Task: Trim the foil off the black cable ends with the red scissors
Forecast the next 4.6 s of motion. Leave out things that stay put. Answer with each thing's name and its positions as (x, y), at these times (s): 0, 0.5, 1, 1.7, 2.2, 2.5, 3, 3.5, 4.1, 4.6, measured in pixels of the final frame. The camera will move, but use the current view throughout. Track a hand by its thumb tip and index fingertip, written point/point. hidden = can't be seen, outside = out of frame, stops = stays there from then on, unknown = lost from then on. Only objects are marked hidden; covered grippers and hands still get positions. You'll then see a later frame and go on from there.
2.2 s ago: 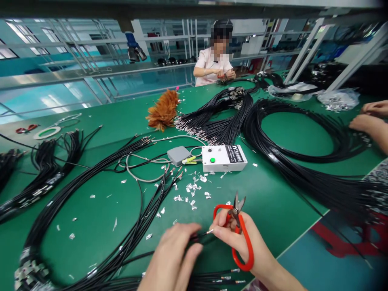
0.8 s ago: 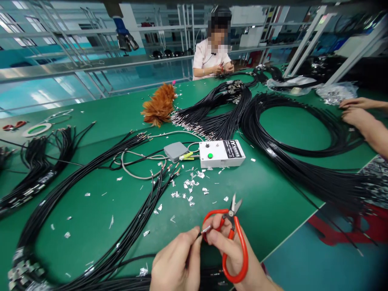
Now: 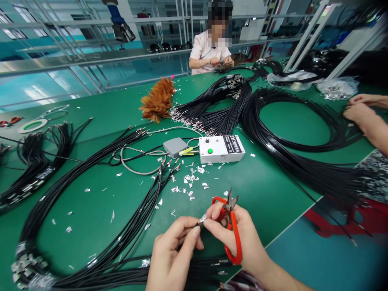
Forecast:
red-handled scissors: (230, 221) (219, 242) (223, 241) (220, 240) (228, 217) (228, 216) (222, 201) (230, 213) (223, 218) (218, 227)
black cable with foil tip: (197, 224) (194, 225) (197, 225) (196, 223) (195, 225) (194, 227) (200, 229) (200, 224) (198, 224) (187, 222)
left hand: (200, 228)/(202, 230) (198, 231)/(199, 229) (200, 230)/(199, 232) (201, 230)/(200, 234) (201, 230)/(200, 234) (200, 230)/(200, 228) (204, 229)/(203, 243) (206, 222)/(200, 234) (198, 225)/(200, 210) (190, 220)/(189, 208)
right hand: (206, 222)/(216, 220) (200, 250)/(220, 241) (203, 248)/(226, 241) (201, 247)/(225, 240) (202, 232)/(213, 221) (202, 221)/(214, 217) (209, 198)/(215, 198) (206, 219)/(215, 215) (201, 219)/(212, 219) (201, 228)/(213, 222)

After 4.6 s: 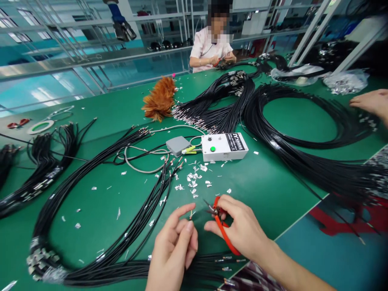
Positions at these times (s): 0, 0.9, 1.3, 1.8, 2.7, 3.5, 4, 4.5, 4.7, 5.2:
red-handled scissors: (221, 224) (214, 222) (222, 214) (217, 220) (215, 214) (213, 213) (237, 209) (234, 211) (234, 216) (229, 215)
black cable with foil tip: hidden hidden hidden hidden hidden hidden hidden hidden (198, 238) (204, 228)
left hand: (193, 218)/(192, 206) (196, 221)/(194, 209) (196, 218)/(193, 209) (199, 221)/(196, 225) (192, 218)/(194, 218) (186, 214)/(186, 209) (143, 201)/(134, 199) unknown
right hand: (205, 225)/(217, 219) (206, 219)/(220, 222) (210, 217)/(226, 217) (211, 216)/(220, 217) (206, 216)/(218, 213) (206, 210)/(220, 213) (220, 206)/(236, 211) (216, 213)/(225, 216) (218, 222)/(216, 225) (214, 219)/(214, 225)

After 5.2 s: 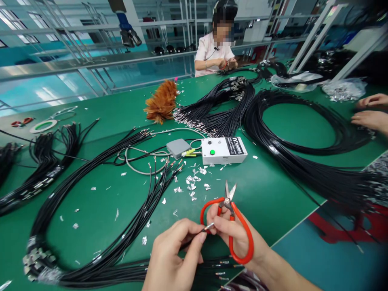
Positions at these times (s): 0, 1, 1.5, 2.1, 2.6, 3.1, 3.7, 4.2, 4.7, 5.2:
red-handled scissors: (228, 218) (230, 227) (234, 222) (223, 241) (220, 236) (222, 240) (225, 234) (226, 232) (224, 237) (232, 226)
black cable with foil tip: (202, 231) (200, 224) (203, 224) (194, 220) (197, 221) (197, 222) (198, 222) (198, 222) (198, 222) (195, 222)
left hand: (202, 237)/(205, 244) (199, 232)/(201, 235) (200, 232)/(203, 234) (195, 223)/(192, 232) (201, 225)/(196, 236) (201, 224)/(197, 235) (202, 224)/(199, 234) (203, 222)/(197, 235) (201, 225)/(197, 235) (196, 225)/(193, 235)
right hand: (213, 222)/(212, 228) (208, 234)/(213, 222) (209, 223)/(217, 221) (205, 243)/(224, 240) (201, 246)/(223, 239) (205, 248)/(223, 240) (207, 249)/(220, 253) (208, 248)/(220, 259) (205, 245)/(229, 239) (206, 235)/(221, 235)

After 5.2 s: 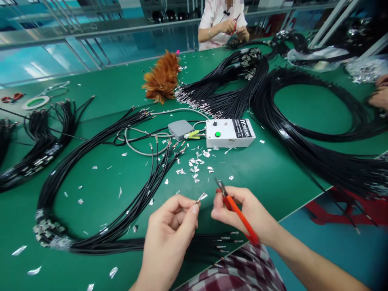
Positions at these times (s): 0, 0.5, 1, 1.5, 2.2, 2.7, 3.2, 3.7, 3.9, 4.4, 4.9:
red-handled scissors: (234, 207) (232, 199) (228, 191) (232, 195) (237, 201) (235, 203) (225, 211) (218, 210) (214, 210) (210, 210) (210, 210)
black cable with foil tip: (197, 202) (201, 205) (202, 210) (202, 205) (205, 204) (202, 205) (200, 203) (187, 212) stops
left hand: (198, 205)/(195, 214) (204, 206)/(202, 211) (205, 206)/(206, 220) (205, 206)/(204, 214) (204, 211)/(206, 210) (205, 208)/(203, 208) (200, 201)/(200, 204) (186, 197)/(187, 206) (188, 196)/(187, 207) stops
right hand: (209, 214)/(223, 215) (206, 202)/(219, 200) (212, 187)/(216, 185) (210, 196)/(216, 194) (211, 204)/(220, 200) (208, 205)/(219, 202) (202, 208)/(212, 208) (204, 211)/(218, 206) (200, 213)/(216, 209) stops

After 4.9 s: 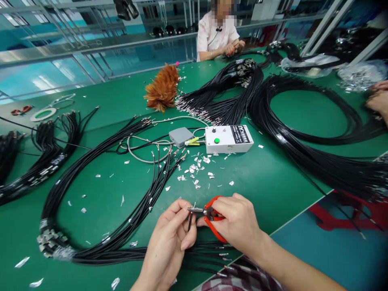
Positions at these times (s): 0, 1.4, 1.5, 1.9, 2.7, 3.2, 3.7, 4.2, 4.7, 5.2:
red-handled scissors: (212, 216) (213, 213) (213, 212) (212, 212) (212, 212) (214, 211) (215, 211) (243, 189) (246, 187) (244, 204)
black cable with foil tip: (190, 220) (191, 220) (191, 219) (191, 218) (192, 219) (194, 220) (196, 219) (192, 197) hidden hidden
left hand: (191, 204)/(190, 212) (195, 204)/(193, 213) (196, 204)/(193, 214) (197, 205)/(192, 213) (198, 205)/(193, 214) (201, 205)/(195, 215) (201, 204)/(195, 215) (197, 201)/(195, 192) (197, 214)/(201, 211) (206, 218)/(206, 219)
right hand: (200, 217)/(217, 218) (200, 213)/(216, 213) (202, 213)/(217, 214) (203, 210)/(216, 212) (202, 214)/(215, 210) (203, 217)/(216, 209) (206, 214)/(220, 210) (242, 169)/(231, 192) (247, 169)/(237, 188) (230, 205)/(229, 207)

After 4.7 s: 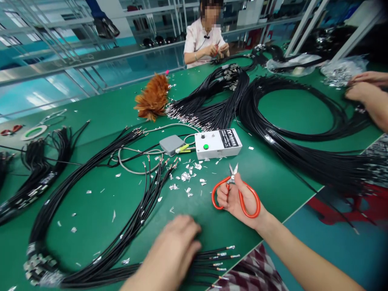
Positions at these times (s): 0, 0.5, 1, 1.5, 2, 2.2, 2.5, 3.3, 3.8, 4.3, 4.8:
red-handled scissors: (235, 192) (231, 210) (233, 209) (232, 209) (232, 213) (230, 211) (225, 233) (223, 230) (227, 231) (223, 230) (229, 228)
black cable with foil tip: hidden (198, 224) (203, 217) (202, 215) (201, 212) (194, 212) (195, 213) (198, 218) (193, 215) (196, 218) (187, 222)
left hand: (188, 224)/(192, 220) (196, 227)/(197, 229) (205, 222)/(206, 226) (201, 219)/(204, 222) (203, 218)/(203, 219) (196, 214)/(196, 213) (199, 217)/(197, 216) (203, 223)/(201, 229) (195, 218)/(194, 225) (197, 219)/(197, 233) (193, 221)/(194, 231)
right hand: (234, 173)/(227, 194) (217, 212)/(218, 215) (211, 213)/(217, 209) (209, 212)/(215, 208) (210, 210)/(217, 209) (207, 217)/(216, 213) (207, 238)/(227, 229) (205, 241)/(228, 230) (208, 242)/(230, 231) (204, 247)/(226, 236) (209, 238)/(230, 231)

